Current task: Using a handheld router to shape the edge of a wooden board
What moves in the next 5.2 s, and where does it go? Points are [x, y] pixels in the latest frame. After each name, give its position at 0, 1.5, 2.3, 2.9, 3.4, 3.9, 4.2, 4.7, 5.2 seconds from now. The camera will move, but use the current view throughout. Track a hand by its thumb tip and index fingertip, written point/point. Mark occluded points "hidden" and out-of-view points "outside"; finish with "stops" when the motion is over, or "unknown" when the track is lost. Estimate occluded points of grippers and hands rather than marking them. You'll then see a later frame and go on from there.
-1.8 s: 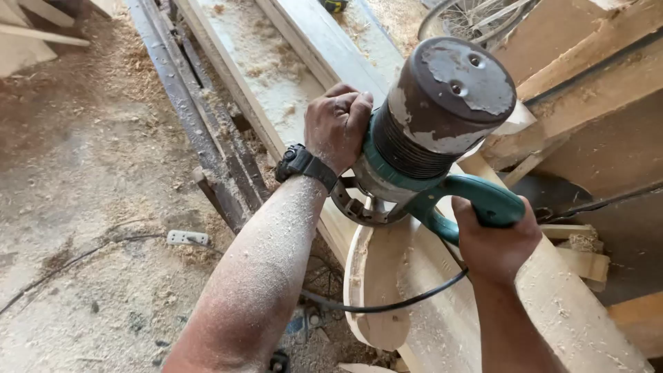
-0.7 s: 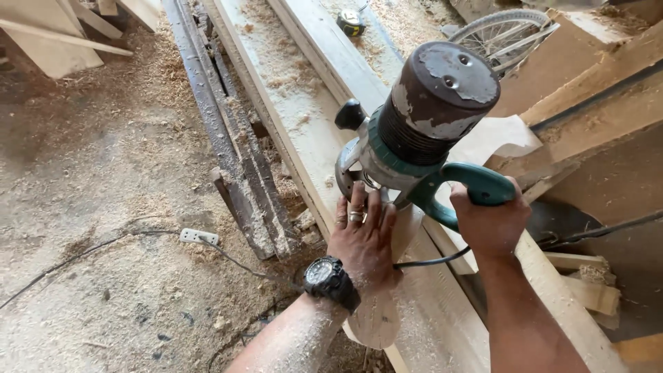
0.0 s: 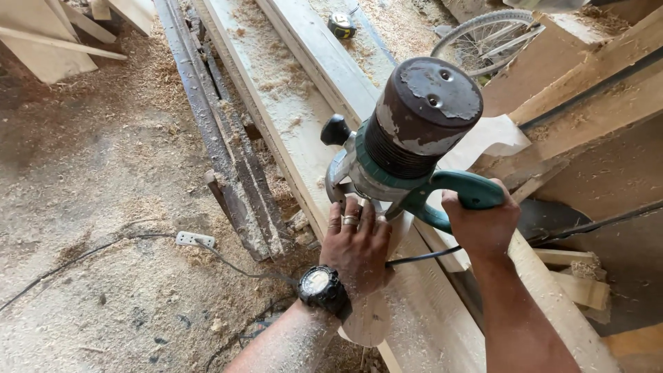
teal and dark metal handheld router: [405, 146] [404, 160] [404, 161] [400, 160] [397, 165] [398, 161] [394, 161] stops
left hand: [388, 272]/[381, 225] [384, 238]/[377, 238] [390, 236]/[377, 237] [386, 238]/[377, 239] [388, 235]/[382, 237] [396, 234]/[384, 236] [398, 230]/[382, 234] [403, 234]/[386, 230] [399, 233]/[387, 229]

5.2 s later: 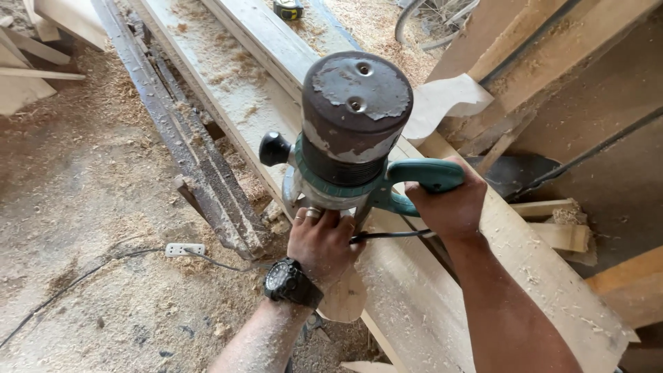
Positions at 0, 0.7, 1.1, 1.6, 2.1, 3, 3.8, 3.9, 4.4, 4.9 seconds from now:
teal and dark metal handheld router: [345, 152] [356, 129] [350, 118] [350, 119] [350, 130] [357, 142] [356, 150] stops
left hand: [363, 227]/[350, 225] [371, 257]/[345, 208] [353, 244]/[337, 196] [362, 257]/[342, 194] [361, 252]/[344, 200] [356, 245]/[343, 211] [354, 246]/[344, 221] [353, 245]/[343, 225] [355, 244]/[345, 229] [353, 238]/[341, 232]
right hand: [417, 182]/[428, 180] [419, 170]/[433, 172] [413, 165]/[431, 168] [411, 166]/[427, 169] [414, 174]/[428, 176] [413, 183]/[428, 184] stops

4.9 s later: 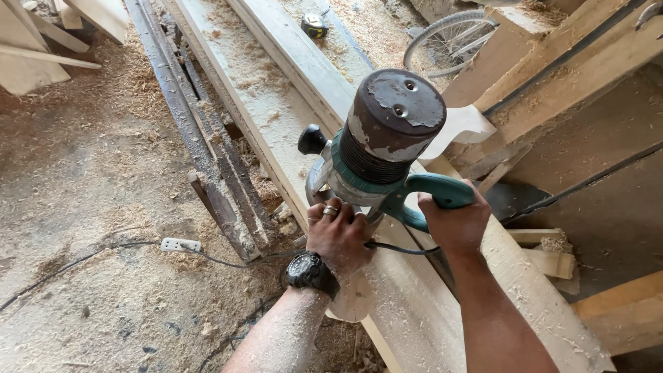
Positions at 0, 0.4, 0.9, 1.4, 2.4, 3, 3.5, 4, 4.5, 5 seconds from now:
teal and dark metal handheld router: [376, 154] [375, 155] [373, 157] [381, 139] [380, 125] [377, 133] [381, 124] stops
left hand: [369, 237]/[359, 230] [372, 230]/[365, 223] [374, 235]/[364, 228] [382, 244]/[367, 200] [382, 251]/[368, 187] [377, 247]/[365, 195] [378, 242]/[360, 187] [386, 252]/[367, 189] [385, 252]/[367, 188] [378, 241]/[370, 186]
right hand: [429, 194]/[442, 199] [429, 195]/[441, 199] [429, 196]/[441, 200] [434, 180]/[450, 182] [431, 169]/[444, 172] stops

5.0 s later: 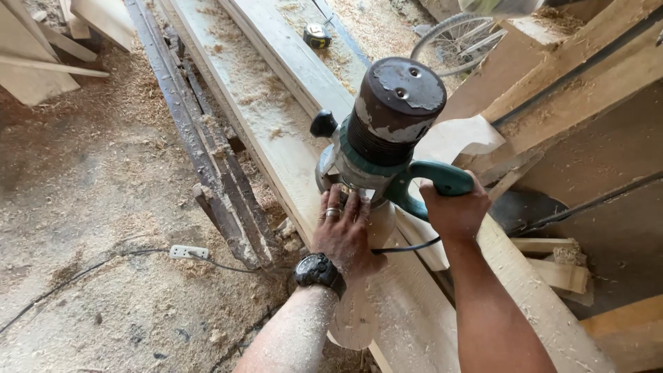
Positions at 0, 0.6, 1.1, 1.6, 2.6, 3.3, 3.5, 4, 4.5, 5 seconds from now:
teal and dark metal handheld router: [382, 138] [380, 140] [380, 142] [380, 143] [377, 148] [382, 148] [381, 149] [381, 156] stops
left hand: [378, 253]/[369, 196] [376, 252]/[366, 200] [374, 252]/[366, 203] [371, 251]/[368, 205] [375, 248]/[366, 210] [381, 247]/[370, 212] [381, 245]/[368, 213] [376, 244]/[367, 222] [371, 243]/[362, 230] [375, 244]/[364, 222]
right hand: [431, 183]/[444, 186] [431, 184]/[444, 187] [432, 183]/[442, 186] [432, 185]/[442, 187] [430, 187]/[440, 190] [431, 191]/[444, 195] [430, 194]/[443, 198] stops

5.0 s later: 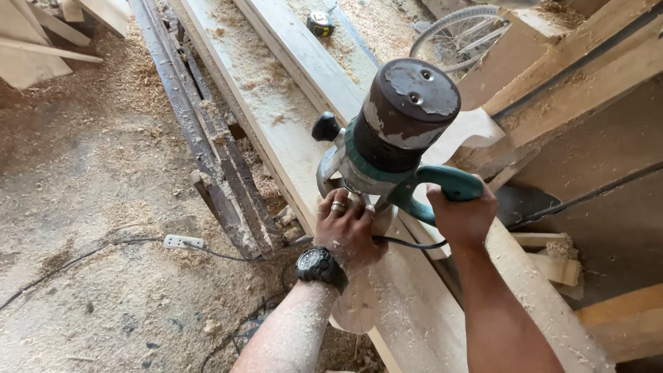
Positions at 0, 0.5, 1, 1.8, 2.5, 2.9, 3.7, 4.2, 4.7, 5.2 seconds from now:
teal and dark metal handheld router: [390, 144] [387, 144] [390, 143] [398, 122] [393, 132] [399, 120] [395, 125] [394, 135] [398, 120] [397, 110]
left hand: [382, 232]/[372, 210] [377, 227]/[369, 215] [386, 235]/[373, 205] [388, 228]/[384, 183] [385, 236]/[378, 191] [391, 236]/[380, 182] [394, 236]/[376, 185] [389, 233]/[378, 193] [392, 234]/[381, 180] [392, 237]/[377, 172]
right hand: [436, 186]/[450, 193] [436, 188]/[450, 194] [436, 185]/[455, 191] [444, 166]/[456, 170] [440, 173]/[452, 177] [447, 166]/[459, 173] [442, 172]/[454, 177] [444, 176]/[456, 180] [447, 168]/[461, 173] [447, 159]/[461, 161]

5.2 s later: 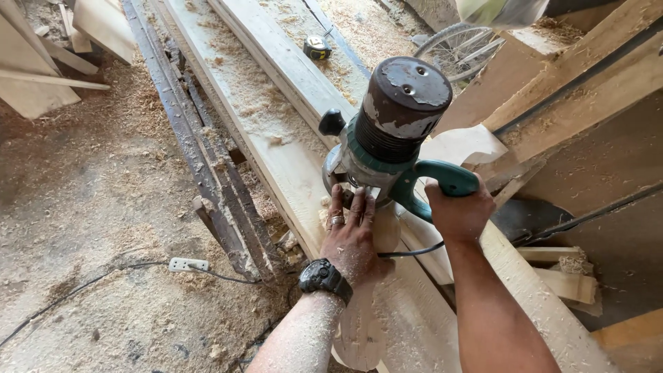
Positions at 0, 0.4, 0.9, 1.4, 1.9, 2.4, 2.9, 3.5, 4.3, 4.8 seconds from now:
teal and dark metal handheld router: [387, 137] [388, 139] [388, 142] [388, 144] [387, 142] [386, 148] [385, 148] [385, 151] [384, 158] [383, 160]
left hand: [388, 266]/[370, 199] [391, 266]/[372, 201] [387, 262]/[371, 203] [388, 260]/[370, 209] [391, 263]/[372, 203] [380, 259]/[372, 209] [390, 269]/[369, 207] [386, 265]/[369, 213] [383, 280]/[368, 222] [382, 282]/[366, 223]
right hand: [441, 184]/[454, 185] [439, 184]/[453, 187] [438, 188]/[452, 191] [437, 188]/[453, 196] [438, 186]/[451, 191] [435, 192]/[450, 198] [434, 193]/[449, 198] [433, 198]/[447, 202] [431, 205]/[447, 208] [430, 207]/[447, 212]

